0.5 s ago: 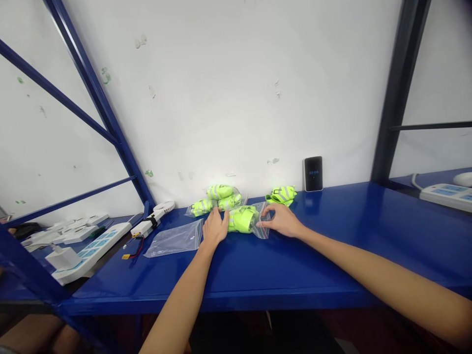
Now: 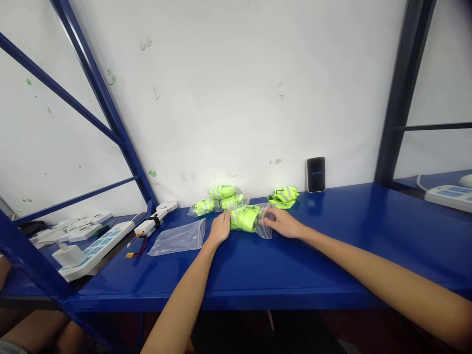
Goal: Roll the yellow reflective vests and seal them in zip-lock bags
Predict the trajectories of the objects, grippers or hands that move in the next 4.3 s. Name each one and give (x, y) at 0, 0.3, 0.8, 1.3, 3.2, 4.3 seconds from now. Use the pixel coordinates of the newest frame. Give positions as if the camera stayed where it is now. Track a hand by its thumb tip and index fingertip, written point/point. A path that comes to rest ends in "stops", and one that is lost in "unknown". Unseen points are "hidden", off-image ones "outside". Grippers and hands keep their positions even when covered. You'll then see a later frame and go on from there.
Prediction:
yellow reflective vest: (245, 218) (247, 218) (246, 219) (250, 220) (255, 216) (269, 196)
clear zip-lock bag: (251, 219) (252, 219) (253, 220) (257, 220) (176, 229) (174, 241)
left hand: (230, 210)/(233, 220) (233, 212)/(232, 219) (235, 212)/(231, 216) (239, 219)/(234, 218) (156, 223)/(158, 218) (175, 236)/(165, 236)
right hand: (261, 220)/(259, 217) (260, 222)/(260, 217) (257, 222)/(256, 216) (260, 225)/(259, 221) (251, 244)/(244, 228) (260, 177)/(257, 172)

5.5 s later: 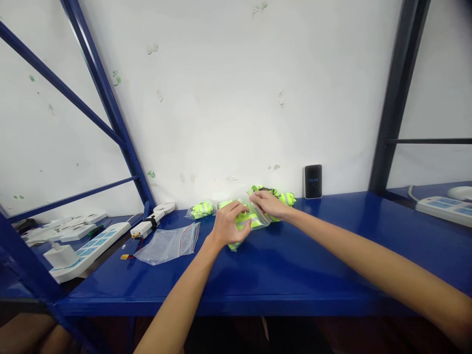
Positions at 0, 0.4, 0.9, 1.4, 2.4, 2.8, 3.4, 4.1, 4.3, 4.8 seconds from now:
yellow reflective vest: (240, 222) (249, 228) (235, 228) (243, 227) (244, 229) (249, 233) (259, 214) (264, 199) stops
clear zip-lock bag: (249, 217) (254, 227) (246, 227) (248, 226) (248, 229) (252, 235) (239, 217) (171, 237) (171, 241) (171, 241)
left hand: (250, 219)/(250, 216) (259, 215)/(249, 225) (255, 221)/(252, 228) (230, 212)/(230, 210) (228, 214)/(230, 221) (232, 215)/(234, 221) (230, 199)/(226, 202) (167, 215)/(162, 210) (166, 210)/(166, 211) (192, 245)/(189, 234)
right hand: (249, 196)/(255, 204) (258, 216)/(259, 219) (255, 218)/(261, 224) (262, 220)/(263, 220) (255, 239)/(249, 218) (252, 246)/(248, 230) (265, 217)/(260, 210) (264, 188)/(277, 177) (258, 180)/(262, 169) (221, 213)/(216, 206)

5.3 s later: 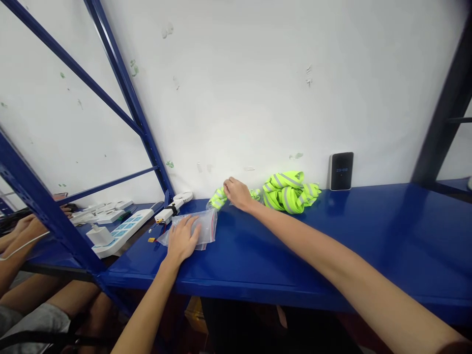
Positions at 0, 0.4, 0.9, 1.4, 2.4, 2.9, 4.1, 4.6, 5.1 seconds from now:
yellow reflective vest: (219, 199) (252, 221) (262, 221) (258, 221) (273, 219) (265, 222) (282, 206) (283, 184) (284, 172)
clear zip-lock bag: (218, 200) (253, 222) (271, 220) (268, 222) (281, 216) (275, 224) (277, 205) (190, 197) (195, 223)
left hand: (201, 226)/(200, 219) (198, 224)/(199, 222) (268, 205)/(271, 204) (277, 207)/(278, 205) (266, 203)/(264, 212) (250, 205)/(245, 210) (232, 197)/(234, 203) (161, 197)/(158, 196) (172, 211)/(172, 209)
right hand: (227, 187)/(226, 188) (271, 214)/(268, 214) (278, 215)/(284, 219) (279, 213)/(279, 220) (281, 207)/(283, 213) (285, 220)/(292, 223) (284, 217)/(283, 213) unknown

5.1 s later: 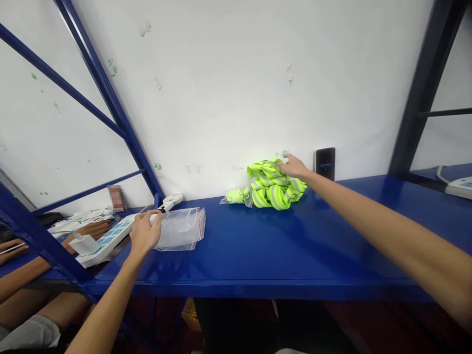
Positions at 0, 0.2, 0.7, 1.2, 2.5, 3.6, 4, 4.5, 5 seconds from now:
yellow reflective vest: (237, 196) (237, 196) (236, 195) (229, 200) (234, 210) (234, 210) (235, 210) (242, 209) (243, 213)
clear zip-lock bag: (237, 197) (237, 197) (234, 197) (229, 202) (241, 214) (241, 213) (241, 213) (250, 208) (250, 214)
left hand: (158, 215)/(159, 213) (187, 207)/(190, 203) (250, 203)/(250, 196) (240, 204)/(237, 204) (256, 216)/(258, 219) (259, 210)/(253, 216) (256, 212)/(254, 219) (245, 204)/(245, 212) (232, 204)/(231, 210)
right hand: (276, 164)/(283, 157) (281, 163)/(285, 156) (267, 200)/(268, 205) (261, 215)/(264, 219) (257, 210)/(251, 209) (254, 210)/(258, 215) (255, 208)/(257, 214) (259, 209)/(264, 212) (258, 215)/(257, 219)

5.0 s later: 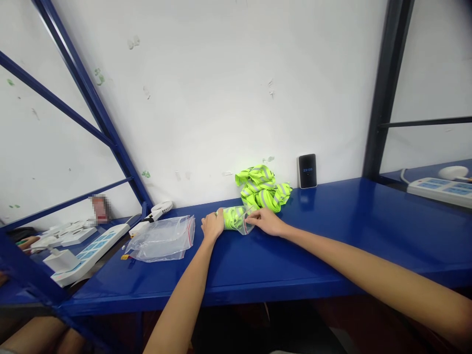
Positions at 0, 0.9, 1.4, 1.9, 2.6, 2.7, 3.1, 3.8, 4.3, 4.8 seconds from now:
yellow reflective vest: (233, 218) (242, 206) (261, 202) (261, 216) (261, 217) (259, 217) (254, 229) (246, 237) (257, 246) (256, 252)
clear zip-lock bag: (239, 219) (243, 208) (198, 197) (151, 227) (162, 237) stops
left hand: (221, 210)/(221, 216) (226, 201)/(219, 206) (178, 193)/(172, 201) (136, 215)/(121, 214) (154, 220)/(155, 218) (167, 214)/(169, 209) (251, 216)/(254, 204) (234, 204)/(249, 214) (240, 207)/(242, 205) (229, 202)/(239, 199)
right hand: (246, 220)/(246, 224) (250, 212)/(252, 211) (270, 205)/(269, 202) (268, 209)/(269, 210) (267, 211)/(263, 203) (268, 205)/(263, 201) (263, 208)/(260, 212) (256, 202)/(253, 196) (260, 200)/(253, 208) (259, 199)/(258, 200)

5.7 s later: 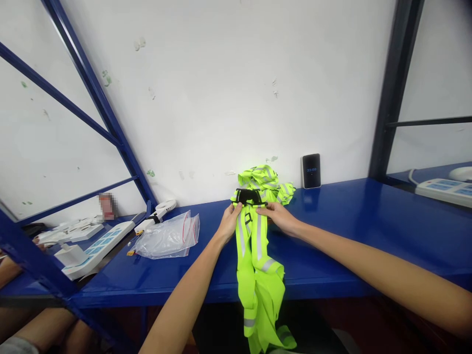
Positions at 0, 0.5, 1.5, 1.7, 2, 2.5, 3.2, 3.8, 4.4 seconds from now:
left hand: (242, 204)/(247, 203) (246, 208)/(249, 203) (251, 213)/(254, 210) (243, 205)/(257, 205) (232, 200)/(257, 204) (247, 207)/(247, 202) (240, 200)/(255, 202) (245, 208)/(246, 200) (251, 215)/(248, 201)
right hand: (255, 211)/(255, 211) (256, 210)/(256, 207) (256, 210)/(250, 208) (257, 207)/(255, 191) (257, 210)/(255, 199) (258, 208)/(253, 194) (259, 208)/(252, 198) unknown

